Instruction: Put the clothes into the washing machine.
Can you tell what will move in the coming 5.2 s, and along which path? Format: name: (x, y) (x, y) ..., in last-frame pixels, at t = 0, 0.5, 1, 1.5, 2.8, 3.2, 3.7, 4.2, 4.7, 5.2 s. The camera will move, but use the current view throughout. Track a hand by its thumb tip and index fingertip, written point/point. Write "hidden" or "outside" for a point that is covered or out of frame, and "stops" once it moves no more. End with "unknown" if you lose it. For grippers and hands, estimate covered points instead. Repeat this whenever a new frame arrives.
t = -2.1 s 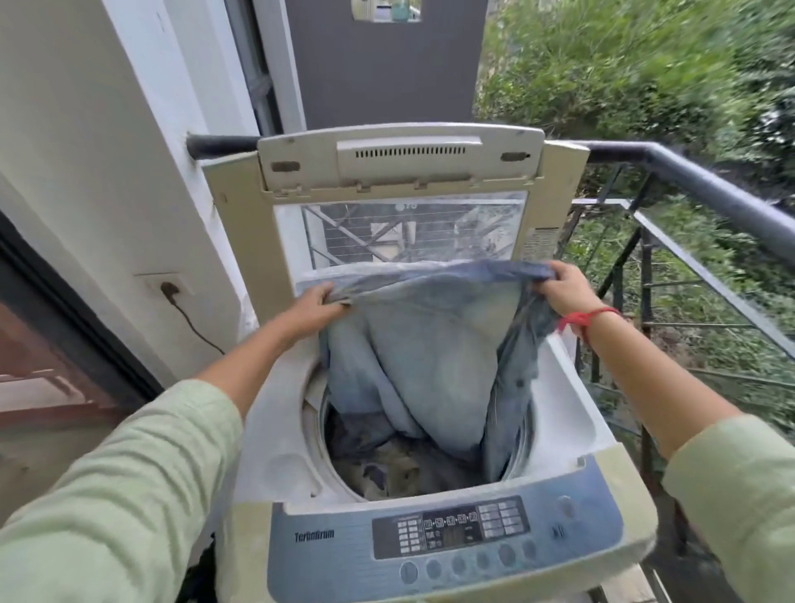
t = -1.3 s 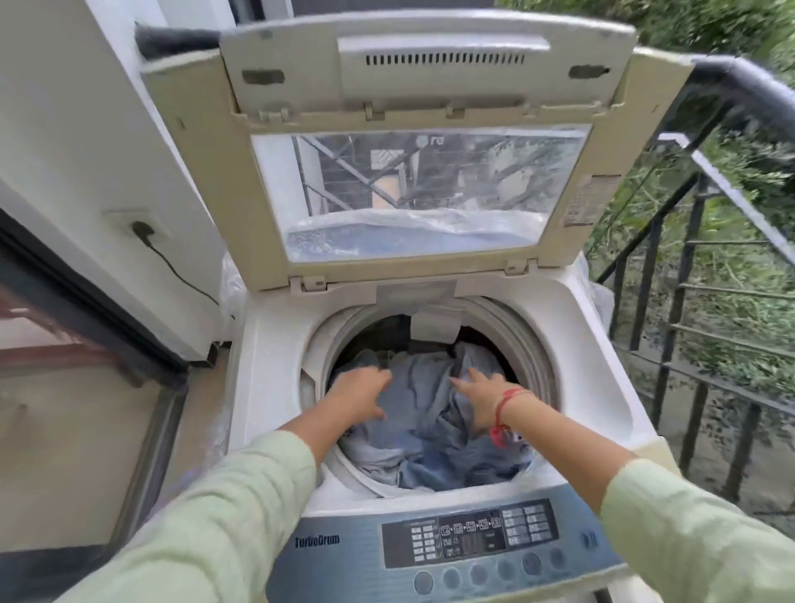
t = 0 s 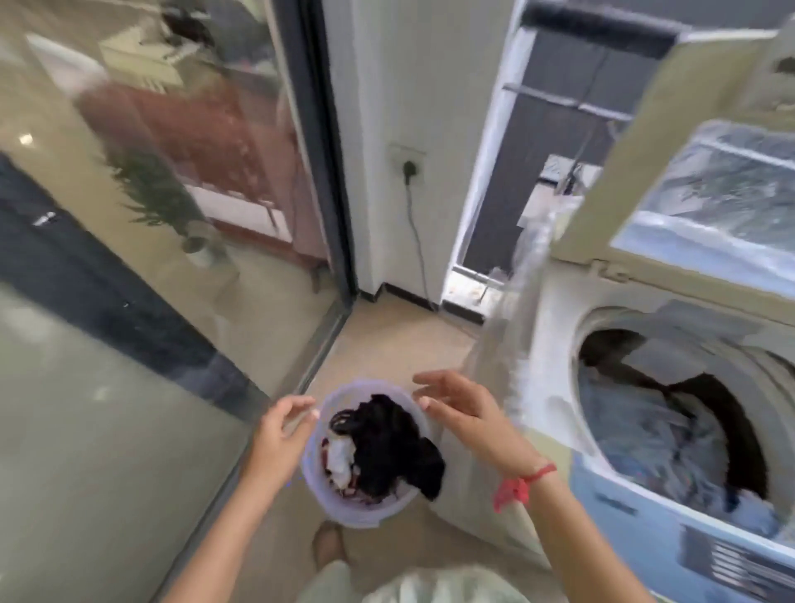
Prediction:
plain black shirt: (395, 445) (395, 445) (398, 450) (366, 434) (238, 288) (254, 334) (314, 259) (521, 252) outside (640, 435)
left hand: (308, 423)/(312, 415) (299, 445)/(301, 442) (312, 482)/(318, 466) (318, 462)/(316, 449) (246, 139)/(263, 139) (174, 214)/(202, 221) (204, 150)/(219, 149) (492, 26)/(484, 56) outside (574, 422)/(562, 319)
right hand: (413, 403)/(405, 387) (366, 437)/(370, 428) (378, 436)/(371, 416) (382, 396)/(382, 402) (358, 347)/(389, 320) (334, 308)/(340, 290) (451, 144)/(462, 108) outside outside outside

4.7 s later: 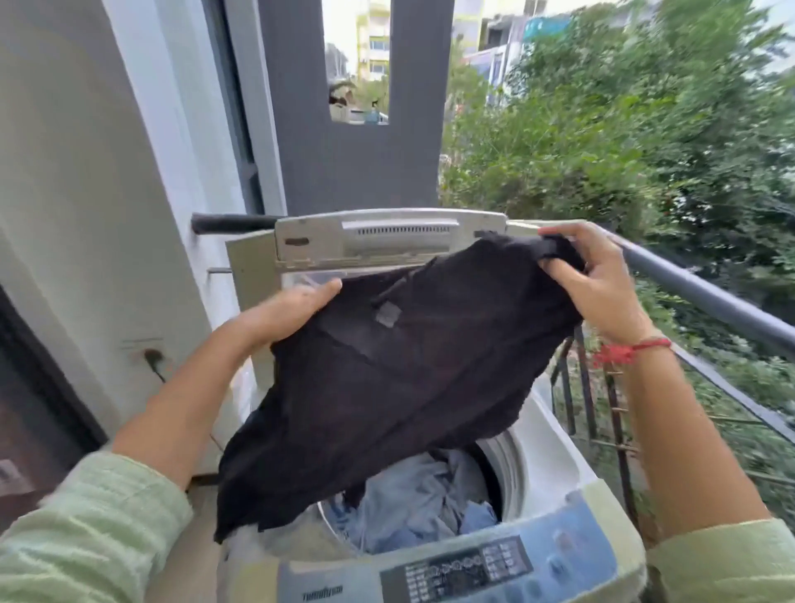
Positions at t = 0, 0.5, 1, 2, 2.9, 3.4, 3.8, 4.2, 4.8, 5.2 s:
blue denim garment: (416, 501) (416, 501) (416, 501) (416, 501) (404, 511) (442, 520) stops
plain black shirt: (404, 367) (381, 500) (338, 473) (425, 492) (417, 472) (453, 460) stops
left hand: (346, 291)/(348, 304) (274, 529)/(268, 437) (318, 441)/(322, 403) (358, 463)/(357, 447) (372, 497)/(357, 462) (159, 550)/(145, 523) outside outside outside outside
right hand: (543, 259)/(537, 237) (477, 433)/(478, 412) (317, 470)/(317, 439) (469, 508)/(430, 476) (443, 484)/(437, 461) (261, 488)/(259, 468) outside outside outside (89, 558)/(83, 553)

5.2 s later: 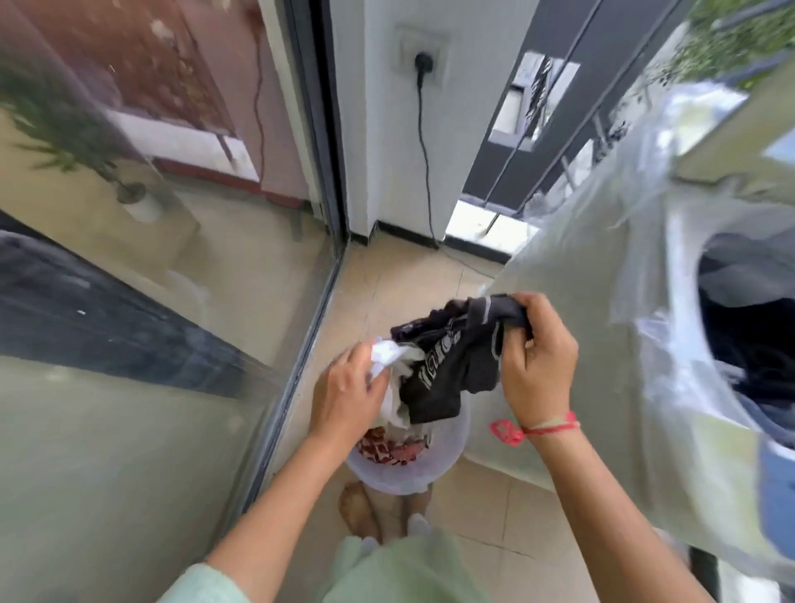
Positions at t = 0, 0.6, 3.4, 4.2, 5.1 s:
black printed T-shirt: (450, 354) (652, 463) outside outside outside
white garment: (393, 379) (361, 324) outside (715, 261) (681, 291)
left hand: (383, 369)/(374, 364) (759, 230)/outside outside outside outside

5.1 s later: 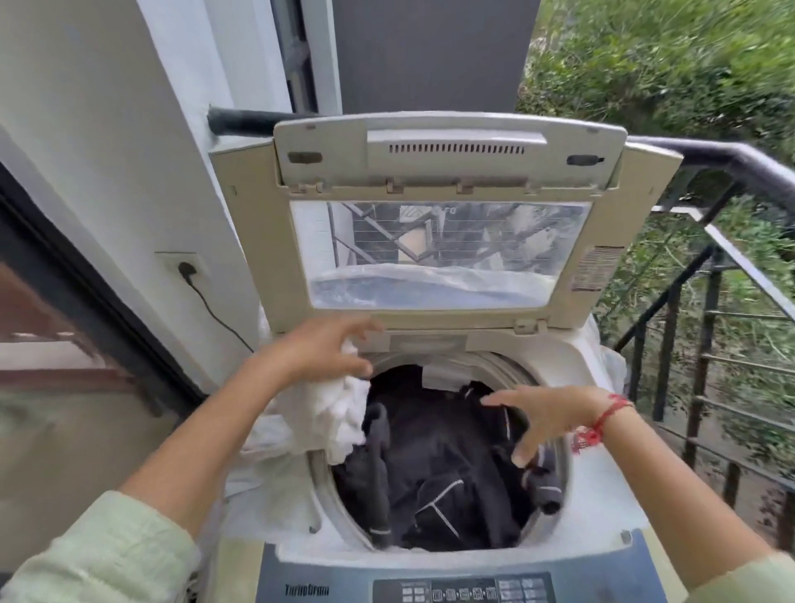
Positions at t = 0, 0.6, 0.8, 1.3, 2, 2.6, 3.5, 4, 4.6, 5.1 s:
black printed T-shirt: (441, 466) (436, 474) (434, 477) (432, 486) (432, 486) (432, 486) (432, 486) (432, 486) (432, 486) hidden
white garment: (320, 410) (328, 389) (319, 384) (300, 385) (504, 357) (439, 460) (426, 460) (425, 472) (425, 462) (425, 486)
left hand: (370, 357)/(380, 330) (326, 323)/(328, 332) (311, 303)/(326, 309) (315, 354)/(295, 297) (330, 238)/(345, 231) (360, 428)/(349, 403) (394, 490)/(364, 480) (384, 532)/(394, 440) (388, 503)/(397, 435) (401, 482)/(399, 430)
right hand: (503, 447)/(475, 389) (444, 494)/(415, 457) (421, 427)/(419, 397) (381, 363)/(376, 362) (504, 315)/(538, 289) (538, 462)/(521, 425) (480, 482)/(477, 475) (479, 510)/(443, 458) (470, 481)/(437, 444) (463, 473)/(439, 424)

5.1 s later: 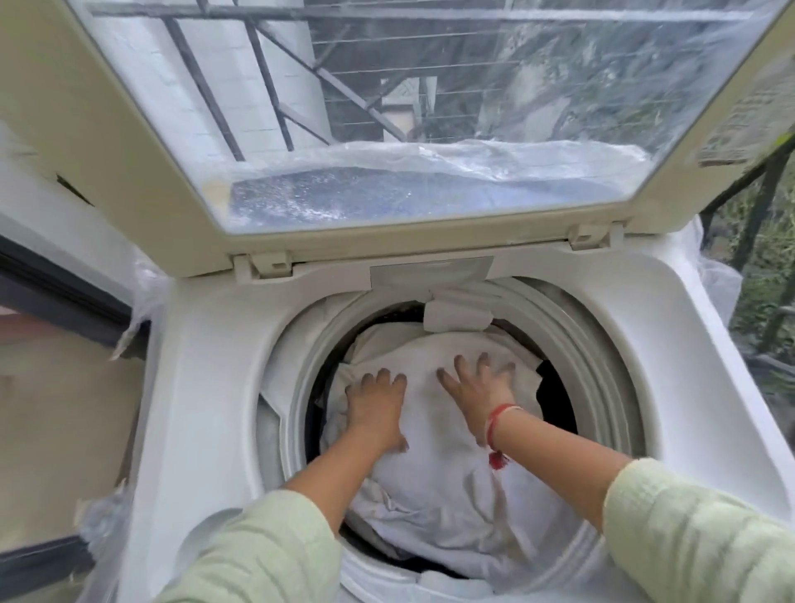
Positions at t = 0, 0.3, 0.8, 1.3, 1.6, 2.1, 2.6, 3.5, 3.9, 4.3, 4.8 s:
beige cloth: (198, 537) (198, 537) (198, 537) (198, 537) (198, 537) (219, 516) (200, 490) outside hidden hidden hidden
brown checkered cloth: hidden hidden hidden hidden hidden hidden (195, 546) outside outside hidden hidden
left hand: (403, 446)/(397, 378) (414, 477)/(402, 397) outside/(62, 483) outside outside (169, 580)/(173, 551) (156, 567)/(147, 528) outside unknown
right hand: (483, 430)/(449, 369) (493, 464)/(460, 387) outside/(202, 531) outside/(62, 593) (173, 595)/(181, 592) (214, 540)/(219, 538) (237, 476)/(238, 474) outside unknown

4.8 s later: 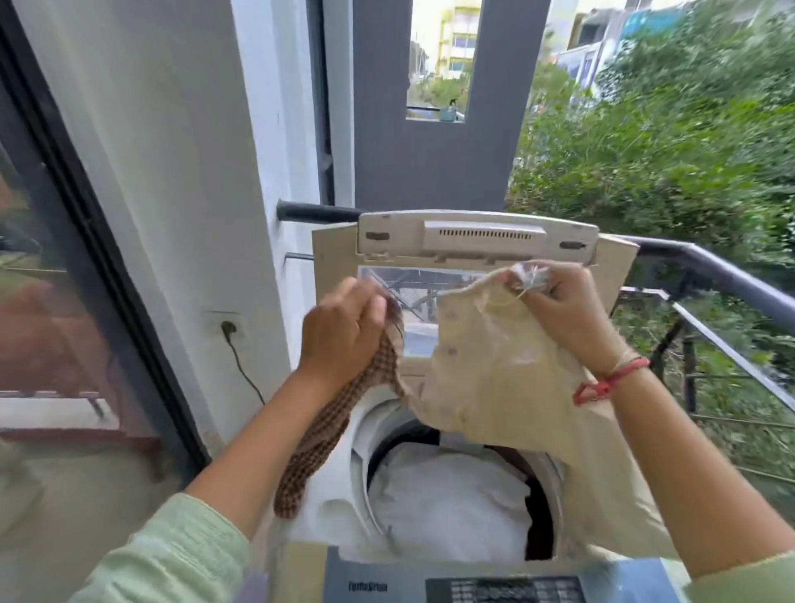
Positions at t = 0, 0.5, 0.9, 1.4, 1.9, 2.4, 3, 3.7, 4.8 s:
beige cloth: (522, 373) (489, 427) (456, 411) (477, 500) (458, 514) (497, 488) stops
brown checkered cloth: (338, 410) (405, 416) (344, 414) (350, 462) (386, 404) (433, 373) (449, 394) (446, 426) (435, 507)
left hand: (380, 294)/(381, 300) (454, 350)/(447, 340) (409, 321)/(425, 318) (423, 489)/(422, 479) (436, 343)/(433, 343) (486, 300)/(473, 286) (458, 337)/(435, 334) (413, 406)/(418, 395) (438, 513)/(430, 470)
right hand: (504, 276)/(513, 301) (471, 359)/(470, 343) (519, 448)/(530, 445) (551, 544)/(540, 555) (507, 561)/(516, 552) (436, 421)/(431, 378) (509, 334)/(489, 345) (504, 350)/(505, 355) (474, 511)/(457, 466)

